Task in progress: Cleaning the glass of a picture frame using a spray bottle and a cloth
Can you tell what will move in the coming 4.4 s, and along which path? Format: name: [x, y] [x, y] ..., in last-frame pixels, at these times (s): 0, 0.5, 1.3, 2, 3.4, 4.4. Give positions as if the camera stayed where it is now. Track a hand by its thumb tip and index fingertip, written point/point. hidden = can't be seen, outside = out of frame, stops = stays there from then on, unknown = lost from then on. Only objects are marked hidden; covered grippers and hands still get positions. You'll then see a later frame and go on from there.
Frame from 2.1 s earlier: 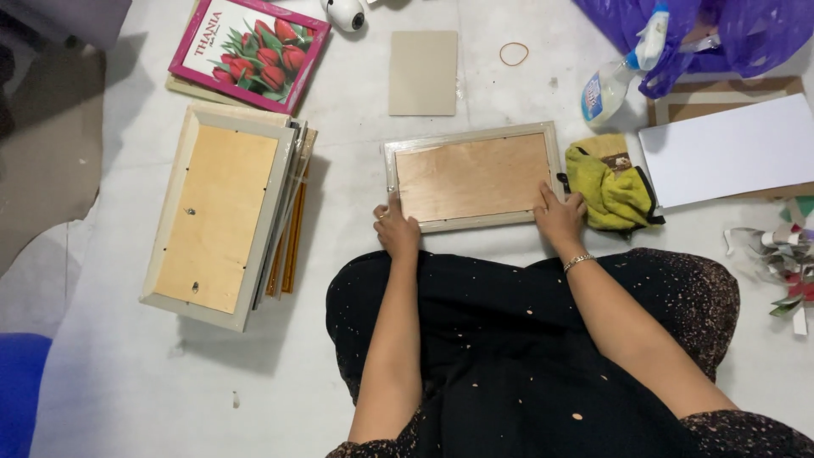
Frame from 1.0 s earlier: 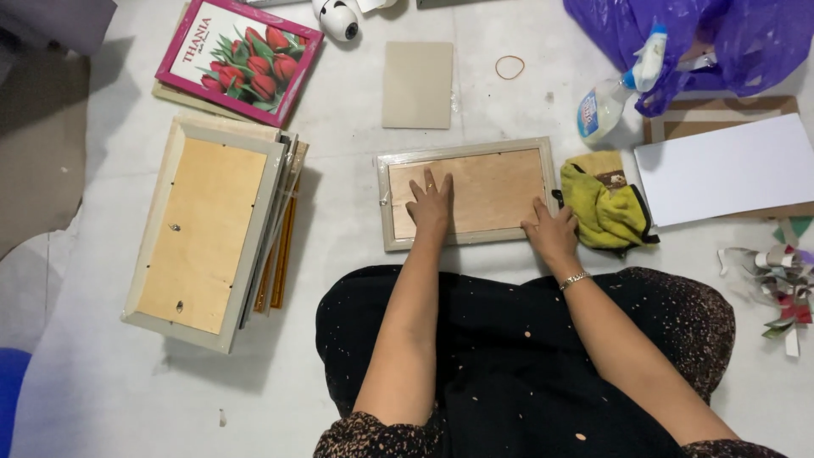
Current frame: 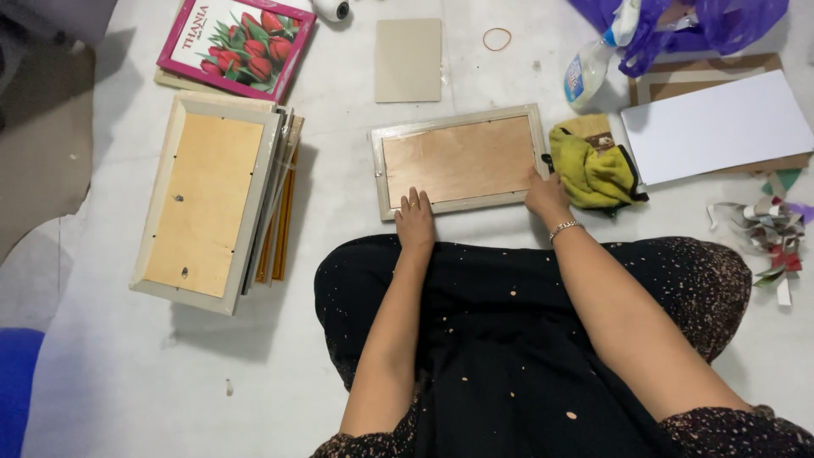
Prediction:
yellow-green cloth: [594, 170] [594, 170] [594, 170] [594, 170] [589, 174] [643, 174]
wide wooden paintbrush: [594, 136] [594, 136] [594, 136] [594, 136] [594, 136] [585, 160]
left hand: [424, 210]/[423, 192] [421, 205]/[423, 192] [404, 195]/[383, 181] [405, 196]/[385, 179] [405, 202]/[389, 184] [411, 220]/[371, 197]
right hand: [532, 188]/[532, 168] [528, 188]/[528, 183] [518, 180]/[533, 157] [519, 181]/[531, 158] [586, 162]/[598, 149] [593, 194]/[609, 183]

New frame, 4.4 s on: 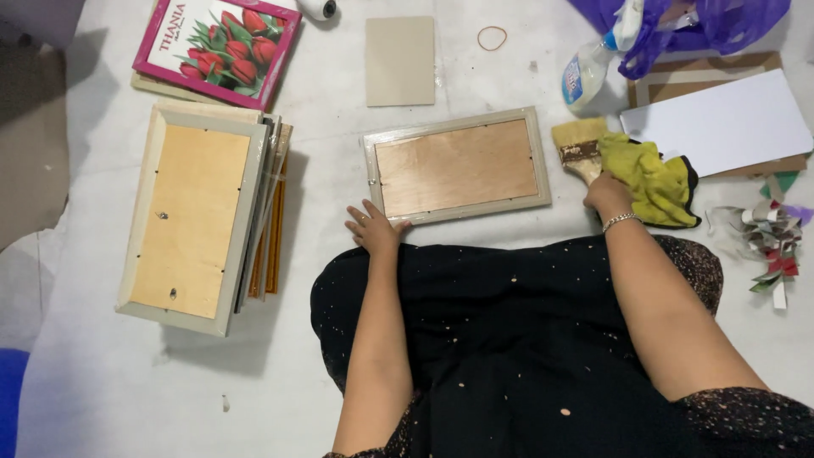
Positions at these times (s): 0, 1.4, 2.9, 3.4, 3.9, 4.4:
wide wooden paintbrush: [584, 158] [388, 185] [543, 104] [375, 121] [399, 148] [411, 187]
left hand: [406, 224]/[364, 201] [374, 207]/[374, 198] [398, 208]/[374, 185] [393, 200]/[372, 187] [357, 181]/[374, 184] [370, 182]/[373, 184]
right hand: [592, 193]/[607, 182] [387, 177]/[392, 176] [536, 81]/[546, 85] [375, 113]/[380, 114] [402, 134]/[414, 147] [420, 175]/[425, 182]

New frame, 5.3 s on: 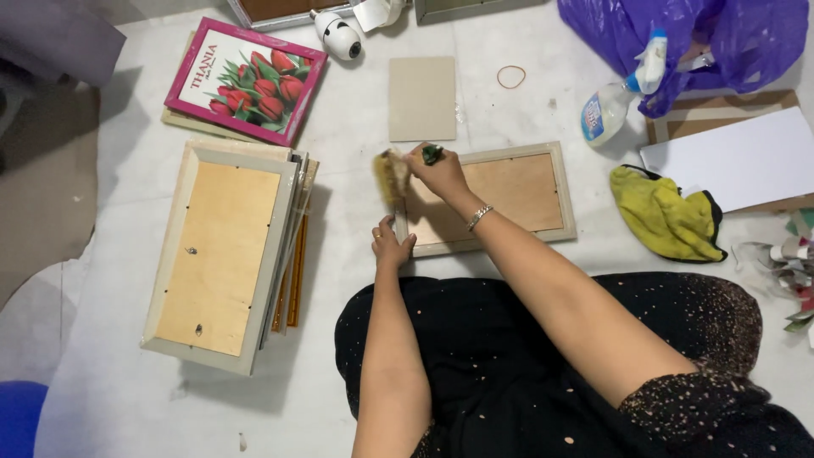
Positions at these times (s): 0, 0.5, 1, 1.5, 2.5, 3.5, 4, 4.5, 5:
black picture frame with wooden backing: [485, 200] [485, 200] [485, 200] [485, 200] [485, 200] [490, 196] [500, 194] [505, 172] [498, 170]
wide wooden paintbrush: [401, 170] [583, 154] [407, 209] [603, 202] [643, 196] [619, 219] stops
left hand: [414, 236]/[391, 217] [415, 234]/[393, 217] [378, 216]/[374, 216] [380, 216]/[377, 217] [403, 220]/[378, 215] [421, 236]/[400, 215] [423, 224]/[412, 207] [414, 191]/[406, 180] [410, 193]/[402, 180]
right hand: [405, 161]/[410, 162] [581, 133]/[590, 141] [407, 193]/[415, 197] [592, 180]/[606, 187] [610, 210]/[603, 199] [577, 215]/[583, 211] [614, 178]/[611, 191] [597, 224]/[600, 229] [641, 208]/[662, 198]

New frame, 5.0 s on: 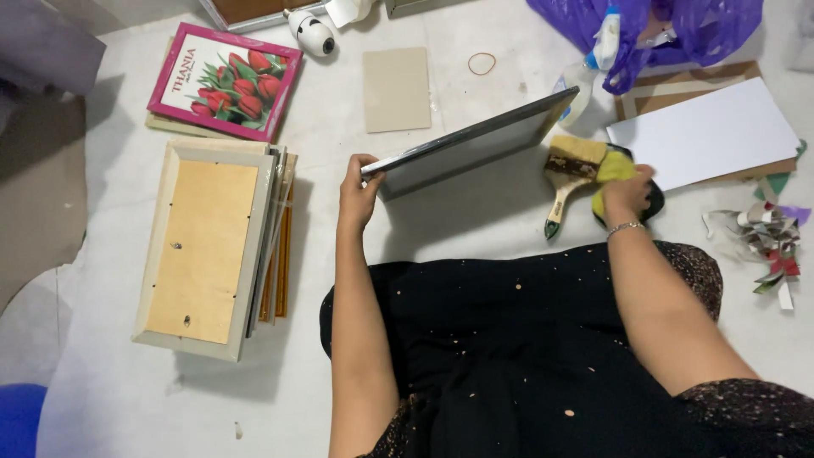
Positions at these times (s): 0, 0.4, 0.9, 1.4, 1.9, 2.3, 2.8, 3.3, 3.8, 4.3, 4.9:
black picture frame with wooden backing: [468, 148] [466, 150] [471, 149] [471, 149] [466, 149] [464, 153] [468, 147] [469, 146] [472, 151] [460, 152] [502, 137]
yellow-green cloth: [626, 182] [585, 99] [376, 173] [450, 145] [486, 133] [510, 111] [420, 158] [552, 119] [593, 133] [544, 151] [557, 160]
left hand: [385, 176]/[376, 163] [386, 186]/[381, 177] [385, 184]/[379, 175] [386, 182]/[379, 173] [380, 181]/[374, 173] [383, 180]/[374, 173] [382, 181]/[376, 172] [448, 167]/[438, 138] [491, 146]/[487, 142] [470, 156]/[462, 147] [451, 150]/[443, 139]
right hand: [615, 179]/[635, 169] [586, 112]/[604, 93] [380, 184]/[363, 170] [468, 150]/[454, 128] [503, 130]/[490, 116] [518, 132]/[503, 95] [419, 158]/[399, 151] [578, 125]/[562, 94] [623, 109]/[631, 97] [589, 105]/[569, 103] [609, 107]/[585, 104]

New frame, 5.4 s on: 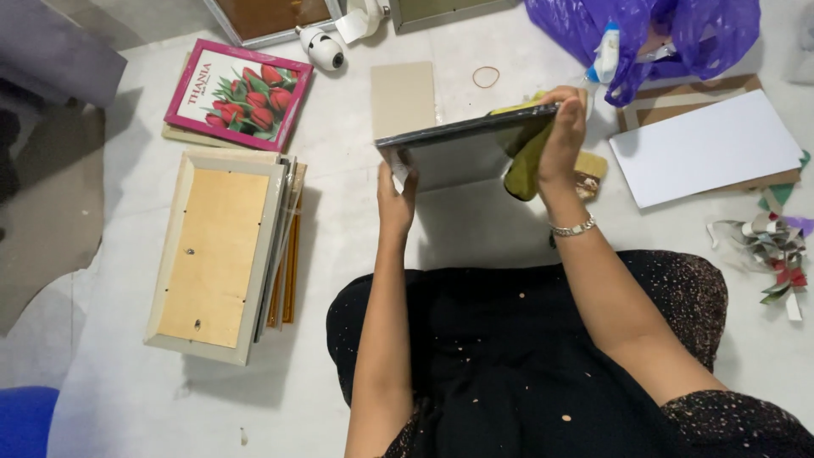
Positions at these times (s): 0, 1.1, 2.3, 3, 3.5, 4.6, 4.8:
black picture frame with wooden backing: [468, 149] [438, 147] [455, 173] [447, 169] [457, 163] [468, 159] [467, 155]
yellow-green cloth: [529, 155] [490, 117] [521, 154] [534, 141] [575, 120] [541, 139] [558, 121]
left hand: [419, 169]/[403, 154] [449, 152]/[425, 147] [410, 186]/[388, 186] [367, 187]/[358, 180] [369, 180]/[358, 168] [496, 164]/[477, 156] [477, 162]/[462, 158]
right hand: [575, 97]/[537, 104] [453, 139]/[475, 98] [480, 140]/[482, 134] [586, 118]/[562, 110] [560, 131]/[589, 93] [516, 138]/[519, 120] [592, 99]/[581, 101]

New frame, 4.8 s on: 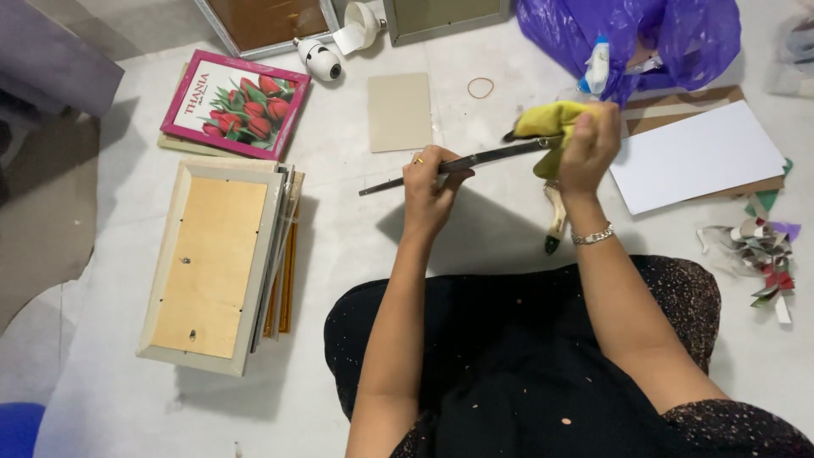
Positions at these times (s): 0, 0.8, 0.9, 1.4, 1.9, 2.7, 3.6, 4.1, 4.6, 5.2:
black picture frame with wooden backing: [466, 163] [467, 151] [467, 149] [479, 151] [488, 171] [491, 174] [465, 181] [461, 204] [470, 201] [470, 201]
yellow-green cloth: [553, 131] [542, 118] [514, 130] [502, 134] [511, 162] [573, 136] [570, 196] [556, 182] [424, 230] [502, 194]
left hand: [476, 170]/[461, 166] [441, 161]/[427, 161] [430, 160]/[416, 162] [406, 184]/[360, 154] [407, 211]/[404, 210] [406, 219]/[402, 218] [378, 211]/[389, 223] [383, 222]/[394, 229] [391, 225]/[394, 223] [392, 228]/[392, 222]
right hand: [586, 109]/[575, 112] [571, 119]/[561, 88] [504, 143]/[521, 126] [475, 152]/[469, 130] [487, 171]/[478, 157] [532, 146]/[538, 135] [537, 162]/[550, 156] [552, 137]/[568, 139] [401, 244]/[395, 217] [480, 193]/[492, 183]

